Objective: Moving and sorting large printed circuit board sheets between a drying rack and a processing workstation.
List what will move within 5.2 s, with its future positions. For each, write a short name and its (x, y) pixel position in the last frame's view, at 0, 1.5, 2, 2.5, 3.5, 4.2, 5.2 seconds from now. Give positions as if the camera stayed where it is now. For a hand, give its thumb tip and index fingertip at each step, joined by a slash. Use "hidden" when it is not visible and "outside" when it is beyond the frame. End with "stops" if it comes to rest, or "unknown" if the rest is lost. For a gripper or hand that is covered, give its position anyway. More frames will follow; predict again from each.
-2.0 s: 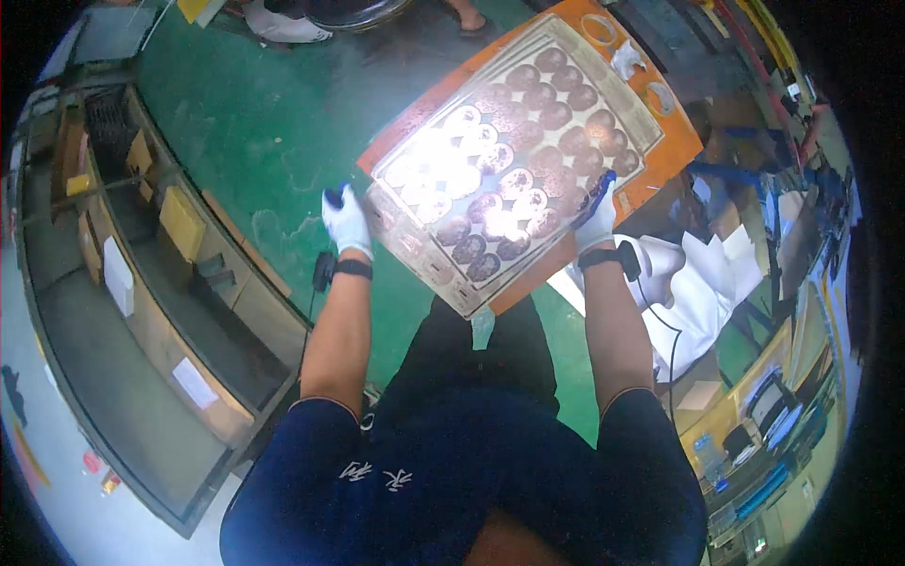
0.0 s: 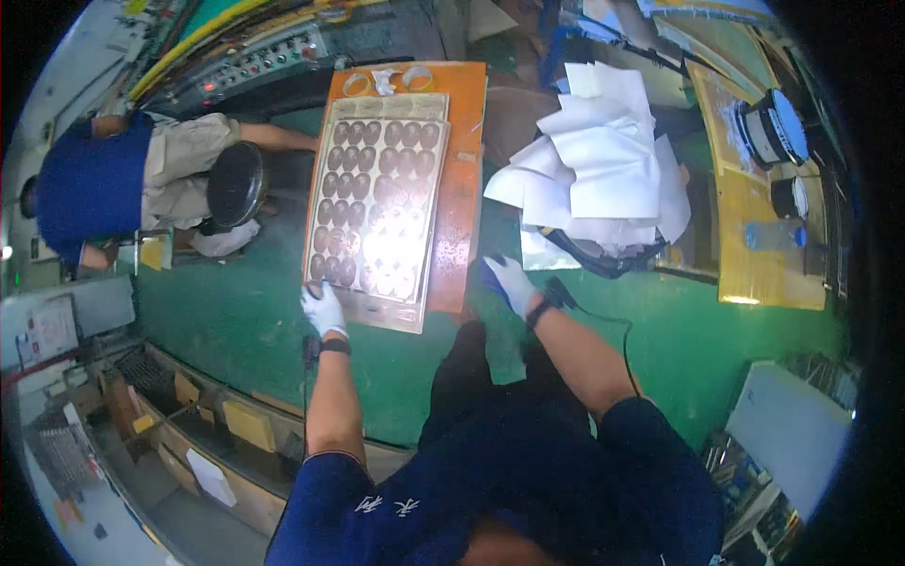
right hand: (485, 255)/(482, 263) (668, 399)/(659, 398) (668, 481)/(665, 480) (679, 470)/(676, 468) (741, 506)/(741, 504) (702, 540)/(704, 534) outside

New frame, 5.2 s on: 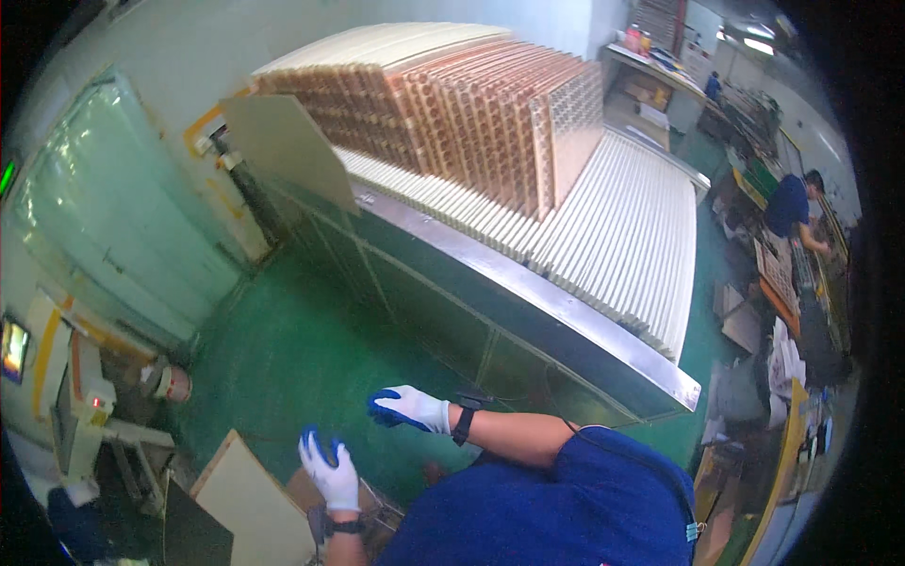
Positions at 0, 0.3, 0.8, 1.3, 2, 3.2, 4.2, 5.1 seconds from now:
stack of copper circuit boards with small circles: (573, 139) (573, 139) (573, 139) (573, 139) (570, 110) (581, 110) (630, 200) (622, 217)
copper circuit board with small circles: hidden hidden hidden hidden hidden hidden (546, 82) (526, 80)
left hand: (338, 449)/(312, 435) (415, 300)/(398, 271) (481, 117)/(466, 115) (502, 127)/(498, 118) (551, 113)/(523, 95) (523, 89)/(517, 68) (534, 153)/(521, 142) (506, 90)/(467, 79)
right hand: (380, 403)/(376, 410) (501, 338)/(485, 316) (625, 299)/(635, 278) (627, 313)/(642, 296) (634, 322)/(643, 298) (630, 306)/(638, 290) (756, 240)/(752, 228) (753, 219)/(742, 211)

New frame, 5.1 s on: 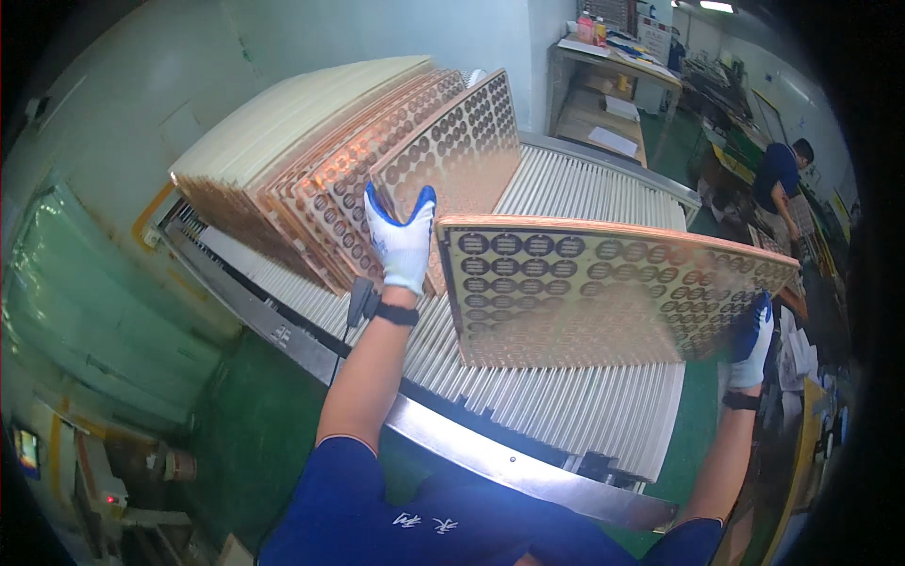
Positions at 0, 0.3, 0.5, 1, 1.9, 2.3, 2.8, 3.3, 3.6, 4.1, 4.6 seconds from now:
stack of copper circuit boards with small circles: (601, 297) (589, 306) (577, 304) (580, 302) (614, 285) (607, 296) (602, 311) (582, 316) (583, 308) (605, 308) (610, 296)
copper circuit board with small circles: hidden hidden hidden (430, 182) (401, 181) (397, 176) (418, 171) (436, 173) (562, 191) hidden hidden
left hand: (422, 196)/(371, 185) (416, 187)/(414, 206) (407, 212)/(403, 206) (399, 282)/(434, 244) (311, 218)/(279, 220) (348, 203)/(306, 205) (354, 179)/(347, 178) (357, 192)/(359, 195) (369, 236)/(389, 221) (381, 309)/(418, 255) (410, 276)/(445, 247)
right hand: (764, 297)/(751, 283) (759, 311)/(752, 297) (756, 307)/(746, 295) (751, 308)/(746, 294) (762, 307)/(752, 294) (759, 309)/(750, 296) (757, 311)/(748, 297) (756, 317)/(749, 301) (752, 318)/(747, 306) (749, 310)/(743, 293) (746, 305)/(740, 290)

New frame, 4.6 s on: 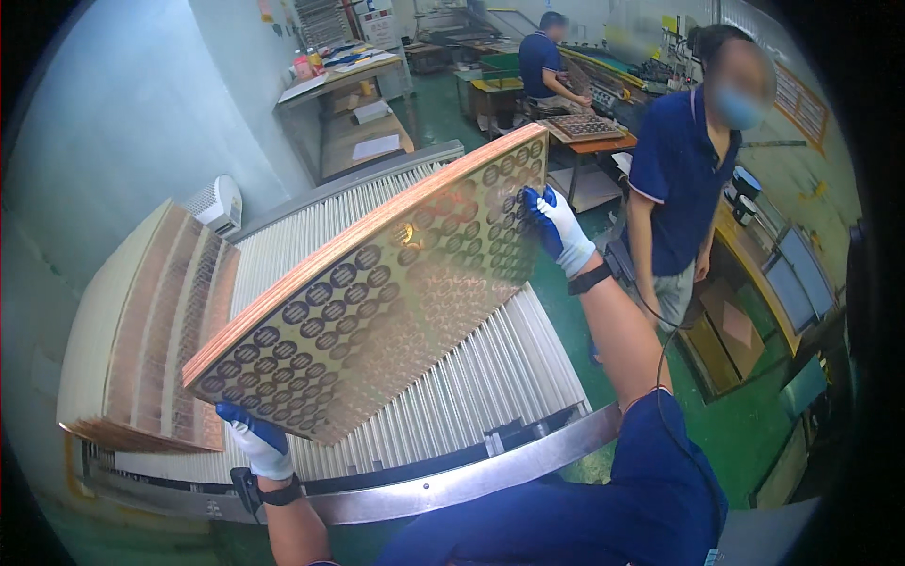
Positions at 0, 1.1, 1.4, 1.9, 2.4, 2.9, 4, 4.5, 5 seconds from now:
stack of copper circuit boards with small circles: (389, 297) (397, 283) (398, 283) (392, 290) (390, 293) (414, 290) (354, 307) (376, 299) (374, 294)
left hand: (217, 409)/(232, 367) (290, 389)/(281, 375) (281, 389)/(272, 376) (286, 384)/(281, 374) (288, 397)/(280, 379) (299, 396)/(290, 373) (280, 407)/(261, 388) (282, 404)/(274, 377) (301, 427)/(283, 395)
right hand: (527, 192)/(516, 184) (569, 182)/(551, 174) (573, 178)/(554, 174) (561, 182)/(541, 184) (565, 188)/(546, 188) (586, 192)/(565, 191) (576, 225)/(562, 226) (485, 327)/(429, 348) (486, 316)/(442, 310)

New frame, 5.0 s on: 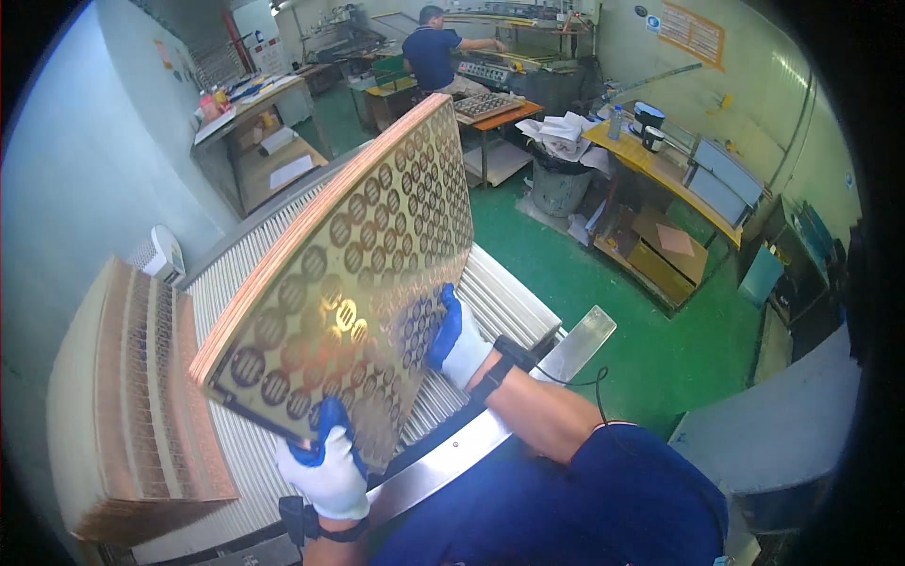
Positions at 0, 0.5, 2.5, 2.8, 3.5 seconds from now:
stack of copper circuit boards with small circles: (353, 283) (569, 146) (763, 300) (763, 309) (788, 284)
left hand: (328, 424)/(300, 399) (368, 493)/(373, 437) (741, 257)/(741, 268) (743, 266)/(743, 274) (774, 248)/(774, 257)
right hand: (450, 281)/(410, 287) (638, 227)/(603, 217) (767, 310)/(768, 309) (769, 315)/(768, 319) (790, 298)/(792, 297)

